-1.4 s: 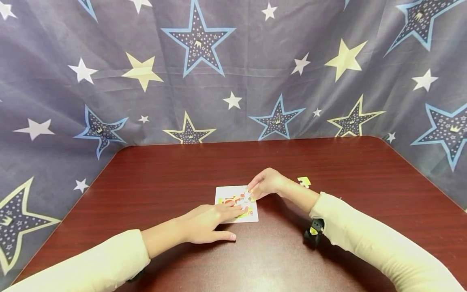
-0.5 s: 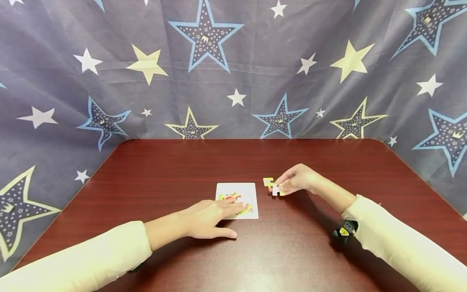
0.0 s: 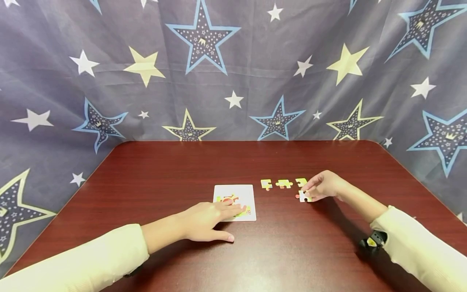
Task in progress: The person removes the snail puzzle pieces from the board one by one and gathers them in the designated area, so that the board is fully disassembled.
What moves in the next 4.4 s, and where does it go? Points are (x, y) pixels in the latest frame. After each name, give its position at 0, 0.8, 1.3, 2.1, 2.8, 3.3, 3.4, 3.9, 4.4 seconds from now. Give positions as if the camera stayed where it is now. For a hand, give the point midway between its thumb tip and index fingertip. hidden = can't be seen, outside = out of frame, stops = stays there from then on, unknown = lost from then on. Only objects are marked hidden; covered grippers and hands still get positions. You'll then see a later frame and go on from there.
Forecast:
left hand: (235, 222) (235, 222) (236, 222) (235, 223) (235, 222) (231, 219) (228, 219) (222, 212) (221, 211)
right hand: (298, 194) (304, 191) (304, 191) (269, 186) (239, 203) (239, 203) (239, 203) (235, 198) (230, 193)

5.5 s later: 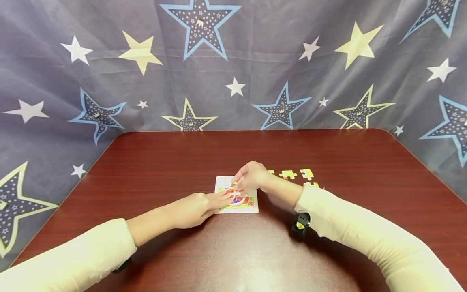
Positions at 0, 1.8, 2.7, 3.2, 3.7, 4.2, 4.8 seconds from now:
red and orange puzzle center piece: (236, 191) (292, 188) stops
right hand: (230, 186) (286, 181) (270, 177) (237, 186) (231, 197) (232, 197) (228, 195)

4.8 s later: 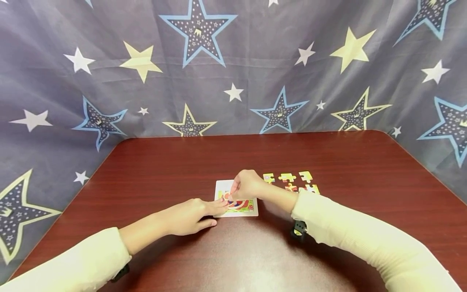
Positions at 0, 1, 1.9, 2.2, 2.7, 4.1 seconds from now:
green puzzle edge piece with red snail face: (225, 195) (226, 196) (226, 196) (226, 197) (235, 185) (271, 193)
right hand: (228, 198) (223, 193) (223, 194) (221, 193) (232, 180) (267, 190)

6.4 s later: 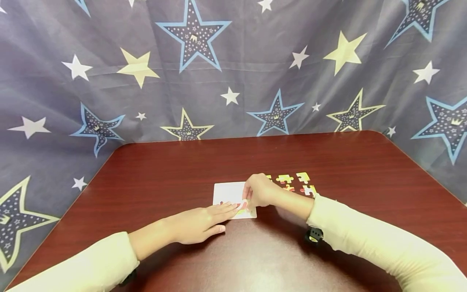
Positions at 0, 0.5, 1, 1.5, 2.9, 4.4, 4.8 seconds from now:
green puzzle corner piece with red shell stripe: (246, 207) (246, 207) (247, 206) (247, 205) (315, 206) stops
right hand: (242, 205) (241, 201) (240, 201) (241, 201) (306, 201) (267, 195) (240, 204)

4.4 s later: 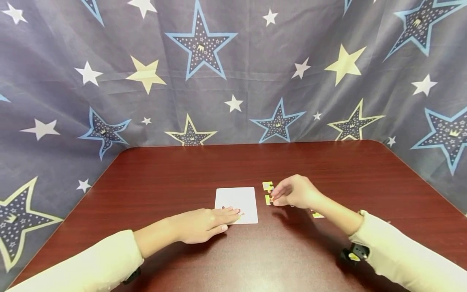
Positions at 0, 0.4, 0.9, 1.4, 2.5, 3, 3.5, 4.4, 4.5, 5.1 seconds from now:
puzzle edge piece with blue and red stripes: (239, 214) (239, 214) (239, 214) (237, 214) (234, 214) (238, 212) (251, 209) (282, 212) (285, 212) (293, 211)
right hand: (269, 200) (243, 209) (239, 213) (240, 213) (227, 212) (237, 208) (249, 205) (279, 208) (282, 208) (292, 208)

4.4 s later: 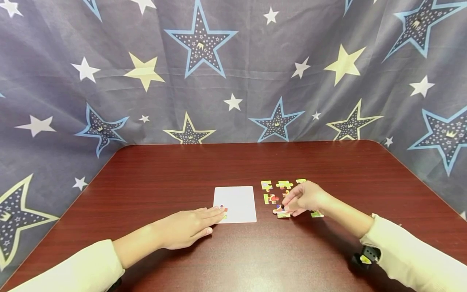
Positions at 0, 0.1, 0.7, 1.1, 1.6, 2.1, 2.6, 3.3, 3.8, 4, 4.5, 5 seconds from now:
puzzle edge piece with blue and red stripes: (282, 211) (284, 212) (292, 210) (293, 211) (293, 212) (296, 211) (296, 211) (296, 211) (296, 211) (296, 211) hidden hidden
right hand: (278, 207) (281, 208) (290, 207) (291, 207) (288, 204) (252, 206) (226, 215) (226, 216) (227, 216) (227, 215) (225, 209) (220, 210)

